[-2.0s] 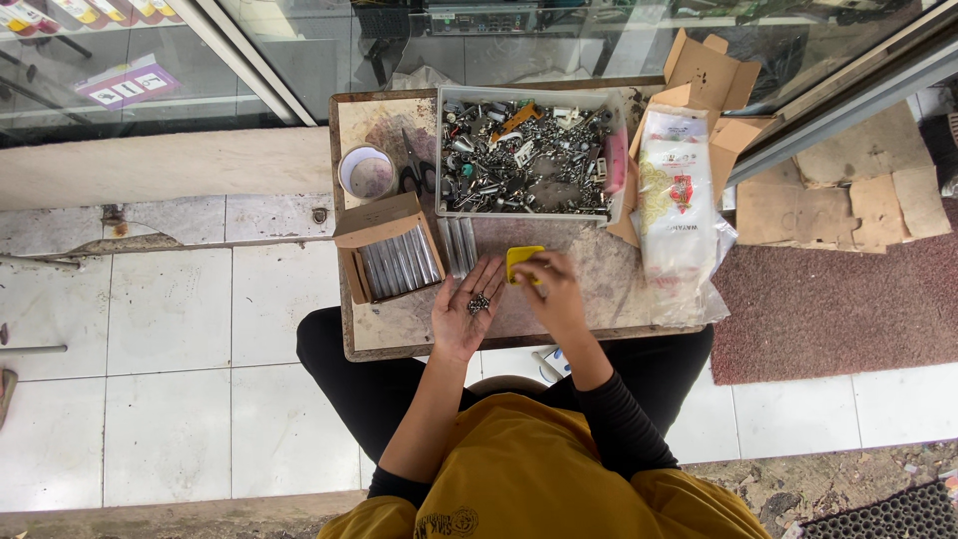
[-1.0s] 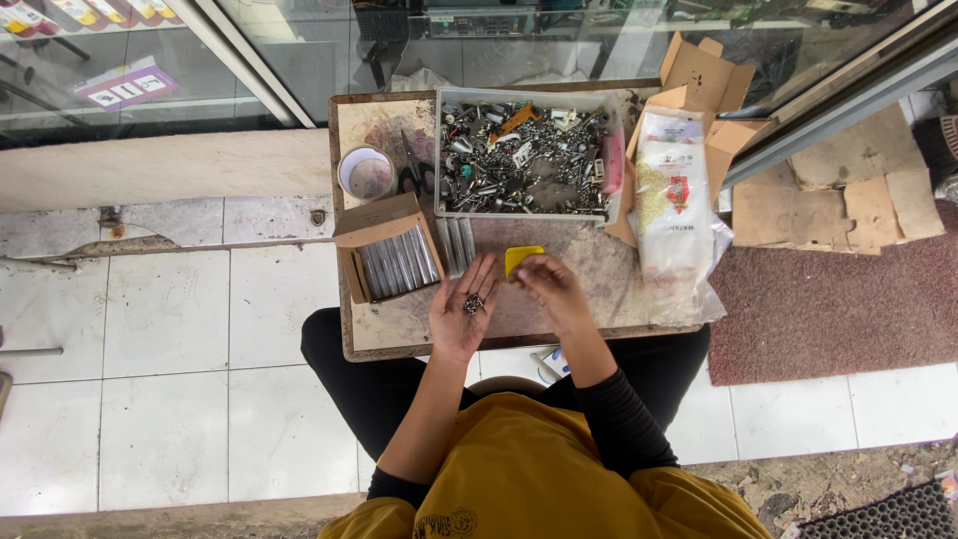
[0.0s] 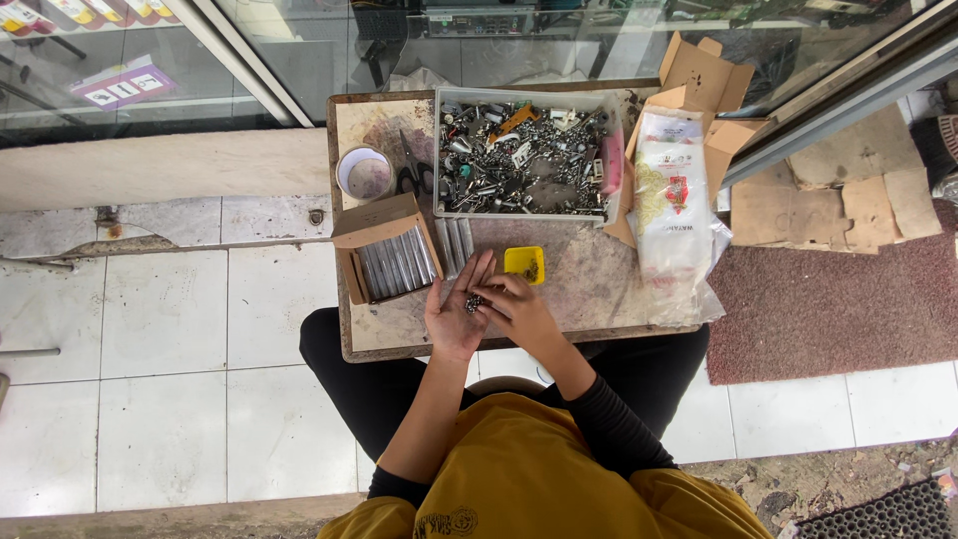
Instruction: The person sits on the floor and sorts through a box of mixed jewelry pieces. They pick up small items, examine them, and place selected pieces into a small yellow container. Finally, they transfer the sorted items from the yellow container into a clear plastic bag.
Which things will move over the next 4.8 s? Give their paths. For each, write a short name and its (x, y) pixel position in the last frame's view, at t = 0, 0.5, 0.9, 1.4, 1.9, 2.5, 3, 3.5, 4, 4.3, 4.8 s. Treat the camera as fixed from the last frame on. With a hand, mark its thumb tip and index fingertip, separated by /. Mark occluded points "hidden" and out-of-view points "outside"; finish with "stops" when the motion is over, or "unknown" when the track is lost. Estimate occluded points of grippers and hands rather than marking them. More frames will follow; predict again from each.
right hand: (481, 303)/(475, 291) (485, 301)/(479, 295) (484, 300)/(482, 294) (546, 265)/(529, 242) (543, 261)/(518, 245) (480, 308)/(477, 296) (494, 293)/(492, 279) (550, 253)/(525, 245) (485, 297)/(484, 293) (480, 298)/(481, 293) (545, 259)/(538, 244)

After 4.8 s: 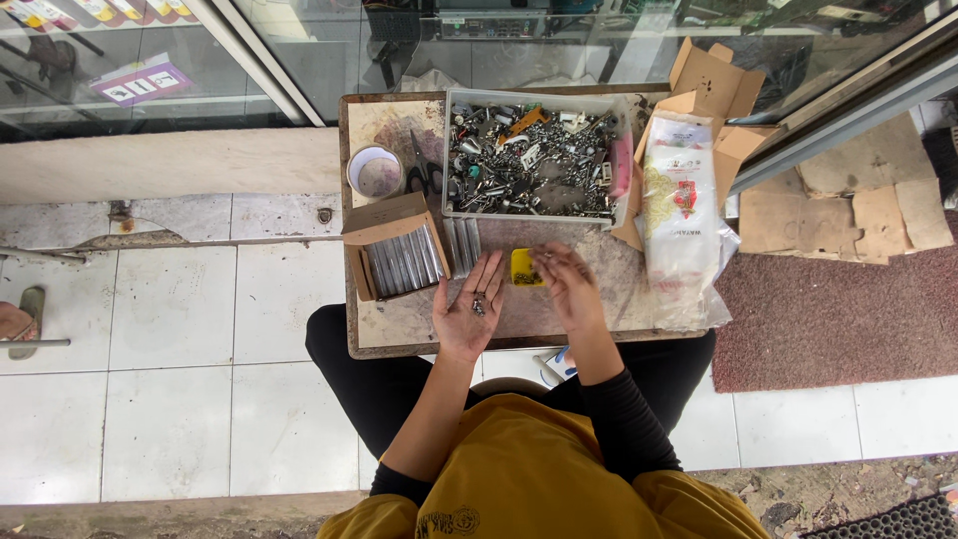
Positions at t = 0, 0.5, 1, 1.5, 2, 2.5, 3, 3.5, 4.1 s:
right hand: (553, 260)/(546, 245) (522, 270)/(510, 258) (489, 295)/(488, 293) (499, 289)/(498, 286) (569, 259)/(523, 251) (481, 311)/(481, 304) (491, 310)/(494, 299) (497, 304)/(497, 298) (528, 268)/(514, 263)

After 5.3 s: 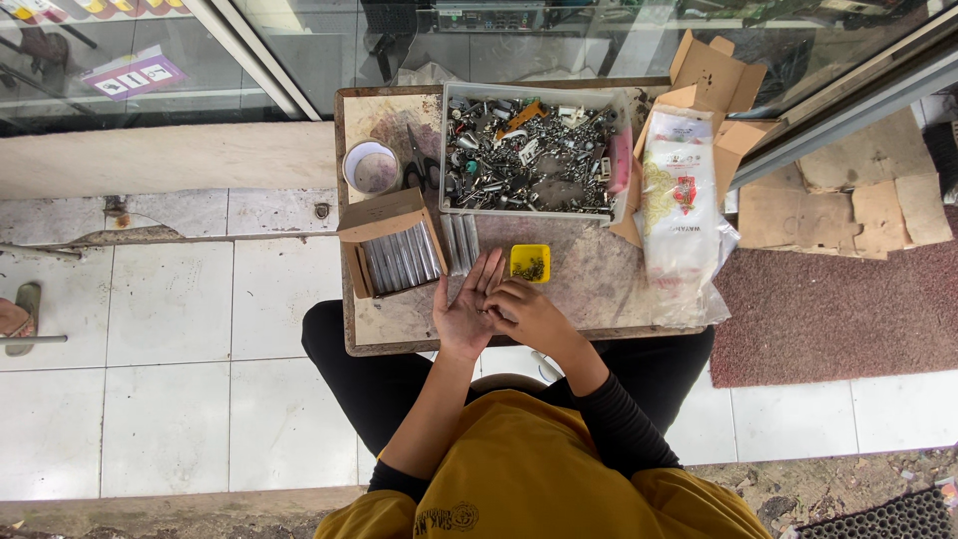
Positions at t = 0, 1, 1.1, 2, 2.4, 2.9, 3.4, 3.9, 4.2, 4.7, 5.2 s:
small cluster of metal pieces: hidden hidden hidden hidden hidden hidden hidden hidden (504, 264) (500, 285) (498, 292)
left hand: (441, 277)/(486, 252) (445, 280)/(484, 254) (442, 279)/(481, 252) (475, 289)/(491, 278) (476, 289)/(492, 279) (470, 291)/(484, 281) (483, 284)/(499, 273) (503, 232)/(526, 218) (486, 241)/(512, 221) (481, 265)/(514, 247) (475, 270)/(510, 254)
right hand: (489, 309)/(486, 306) (486, 309)/(482, 306) (512, 285)/(508, 278) (583, 205)/(571, 205) (561, 211)/(538, 209) (571, 210)/(557, 212) (565, 211)/(555, 204) (537, 227)/(531, 216) (511, 257)/(503, 245) (509, 279)/(507, 273) (504, 289)/(500, 283)

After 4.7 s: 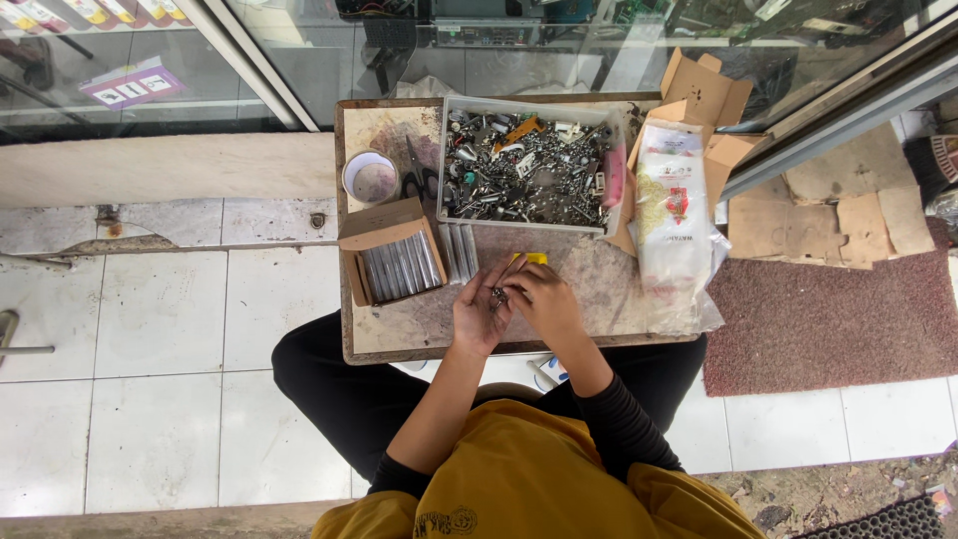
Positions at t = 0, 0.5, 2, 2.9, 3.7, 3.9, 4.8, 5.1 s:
small cluster of metal pieces: (498, 293) (497, 300) (484, 307) (483, 309) hidden hidden hidden hidden
left hand: (480, 274)/(512, 256) (474, 278)/(508, 263) (448, 282)/(486, 258) (448, 282)/(485, 256) (449, 278)/(469, 255) (448, 279)/(466, 254) (451, 281)/(479, 254) (449, 282)/(476, 256)
right hand: (508, 287)/(506, 282) (503, 297)/(499, 291) (528, 271)/(528, 269) (490, 304)/(488, 302) (490, 309)/(486, 303) (486, 309)/(488, 307) (491, 305)/(487, 303) (492, 303)/(487, 299)

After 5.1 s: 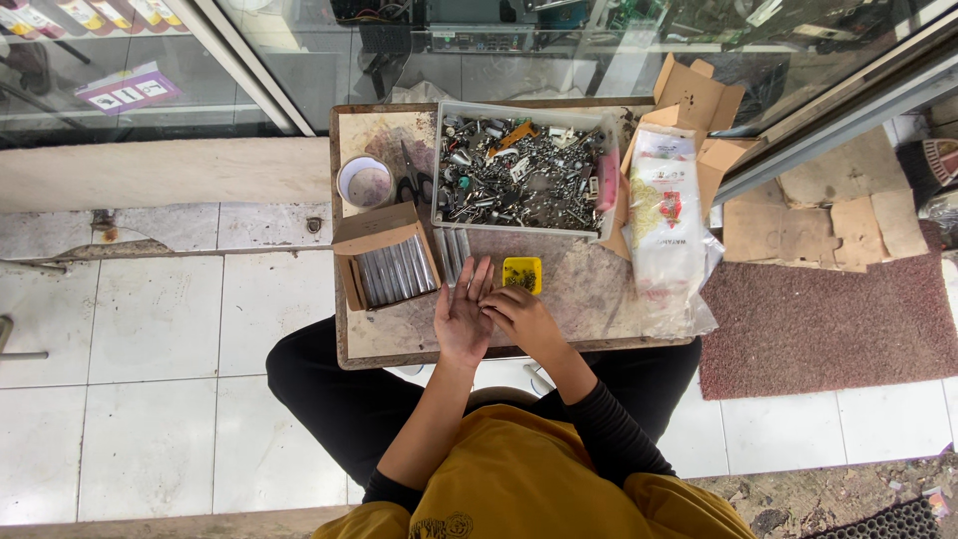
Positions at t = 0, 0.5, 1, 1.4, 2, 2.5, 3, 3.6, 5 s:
pinch of dark metal pieces: hidden hidden hidden hidden hidden (494, 283) (486, 299) (482, 301) (489, 307)
left hand: (444, 286)/(471, 260) (449, 283)/(482, 258) (452, 287)/(476, 261) (448, 288)/(474, 264) (444, 288)/(470, 266) (475, 265)/(502, 246) (465, 278)/(490, 255) (459, 283)/(482, 257) (463, 289)/(487, 264)
right hand: (486, 307)/(481, 303) (524, 277)/(522, 265) (531, 211)/(529, 221) (526, 211)/(523, 213) (540, 223)/(534, 214) (498, 280)/(485, 274) (509, 273)/(505, 271) (487, 303)/(484, 296) (491, 307)/(498, 304)

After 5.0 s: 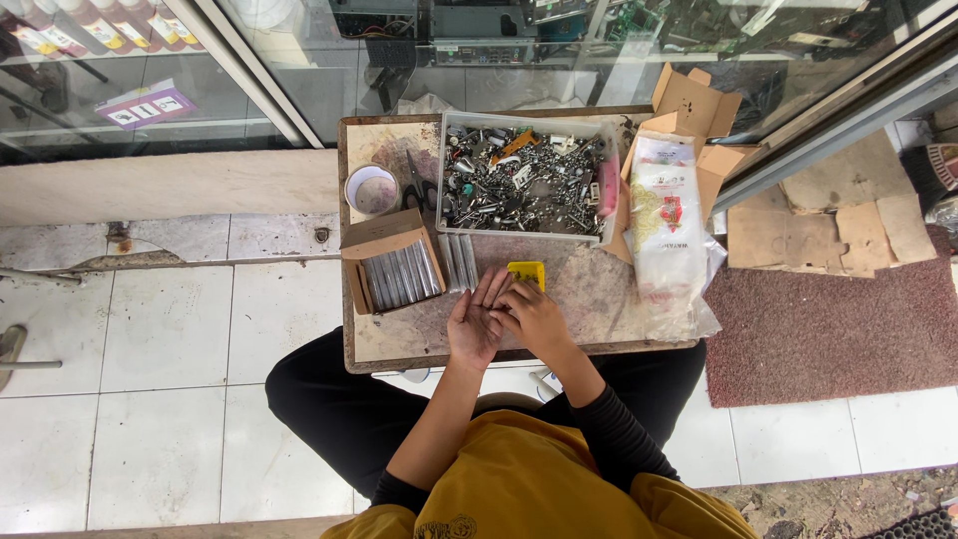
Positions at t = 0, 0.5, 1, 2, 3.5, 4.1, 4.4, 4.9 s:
printed pack of clear plastic bags: (669, 235) (669, 235) (669, 235) (669, 235) (673, 231) (659, 220) stops
left hand: (468, 294)/(492, 270) (463, 290)/(493, 266) (457, 289)/(491, 266) (453, 292)/(489, 268) (478, 329)/(473, 286) (529, 332)/(539, 306) (545, 337)/(556, 317) (670, 309)/(687, 273)
right hand: (495, 312)/(502, 309) (495, 304)/(491, 296) (564, 219)/(567, 213) (547, 217)/(551, 212) (658, 275)/(689, 261) (685, 267)/(683, 267) (701, 264)/(708, 271) (685, 278)/(688, 277)

